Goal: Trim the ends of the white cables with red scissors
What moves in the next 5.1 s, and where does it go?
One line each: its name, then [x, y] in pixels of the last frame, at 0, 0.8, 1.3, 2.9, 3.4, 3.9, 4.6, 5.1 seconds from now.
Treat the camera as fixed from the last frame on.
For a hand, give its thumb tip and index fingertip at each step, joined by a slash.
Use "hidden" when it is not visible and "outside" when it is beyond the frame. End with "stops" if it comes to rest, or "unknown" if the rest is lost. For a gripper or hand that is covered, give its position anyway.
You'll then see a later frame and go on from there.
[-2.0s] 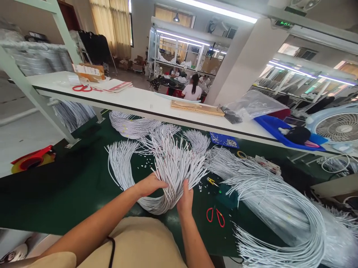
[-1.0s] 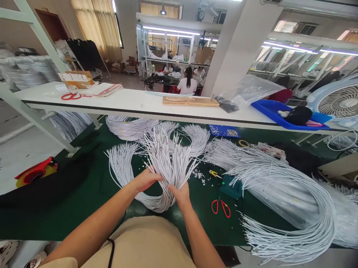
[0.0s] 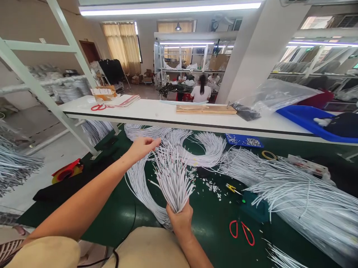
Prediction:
large bundle of white cables: [171, 195] [166, 194] [170, 188] hidden [127, 220] [165, 226] [165, 222] [157, 217]
left hand: [160, 141]/[157, 148] [159, 148]/[158, 140] [158, 197]/[164, 189] unknown
right hand: [172, 203]/[182, 190] [171, 205]/[179, 186] [172, 202]/[181, 182] [167, 179]/[157, 187] [196, 176]/[181, 168] [260, 227]/[246, 212] [236, 218]/[233, 214] [217, 208]/[220, 203]

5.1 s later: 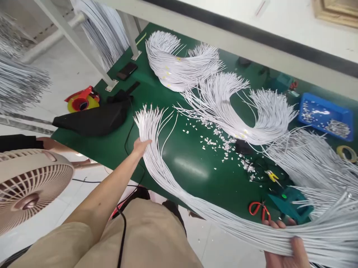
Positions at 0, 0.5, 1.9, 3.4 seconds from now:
large bundle of white cables: [196, 205] [192, 196] [164, 196] [166, 197]
left hand: [151, 140]/[146, 137] [143, 150]/[143, 146] [170, 191]/[170, 186] [175, 161]/[179, 154]
right hand: [288, 233]/[289, 223] [272, 209]/[267, 204] [213, 188]/[213, 194] [183, 155]/[182, 145]

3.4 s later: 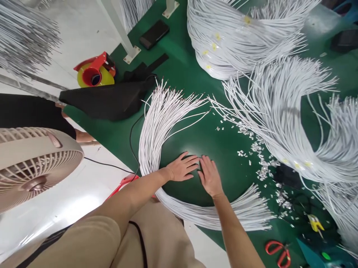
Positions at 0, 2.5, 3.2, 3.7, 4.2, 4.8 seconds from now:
large bundle of white cables: [173, 205] [173, 205] [173, 205] [173, 205] [177, 206] [153, 190]
left hand: [193, 176]/[199, 166] [193, 178]/[198, 169] [193, 178]/[199, 169] [193, 179]/[199, 169] [183, 197]/[187, 184] [152, 193]/[146, 187]

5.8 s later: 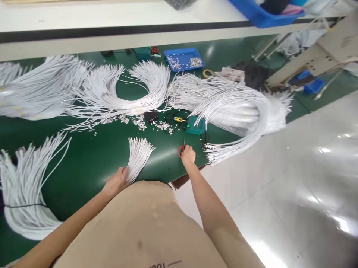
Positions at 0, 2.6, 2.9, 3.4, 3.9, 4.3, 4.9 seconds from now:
large bundle of white cables: [45, 222] outside stops
red-handled scissors: [182, 150] [131, 174] [128, 142] [89, 144] [107, 154] [103, 158] [106, 160]
small bunch of white cables: hidden hidden [83, 171] [55, 179] stops
right hand: [183, 152]/[185, 148] [134, 175]/[135, 176] [113, 143]/[113, 148] [53, 151]/[65, 153] [88, 158]/[98, 159] [89, 160]/[100, 162] [96, 161]/[106, 162]

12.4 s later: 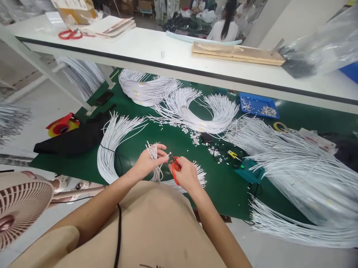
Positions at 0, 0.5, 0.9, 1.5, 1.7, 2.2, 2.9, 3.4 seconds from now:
red-handled scissors: [175, 167] [176, 167] [185, 164] [185, 157] [183, 155] [181, 155] [177, 162] [173, 161]
small bunch of white cables: [155, 160] [156, 161] [159, 161] [165, 158] [162, 156] [160, 156] stops
left hand: [169, 157]/[166, 148] [170, 160]/[168, 154] [172, 159]/[169, 152] [177, 155]/[174, 149] [174, 153]/[172, 148] [171, 153]/[170, 149] [170, 150]/[167, 146] [171, 150]/[166, 147]
right hand: [172, 165]/[174, 169] [174, 165]/[177, 169] [177, 160]/[175, 162] [178, 155]/[177, 156] [175, 153]/[175, 153] [173, 153]/[173, 153] [173, 157]/[171, 159] [175, 160]/[175, 162]

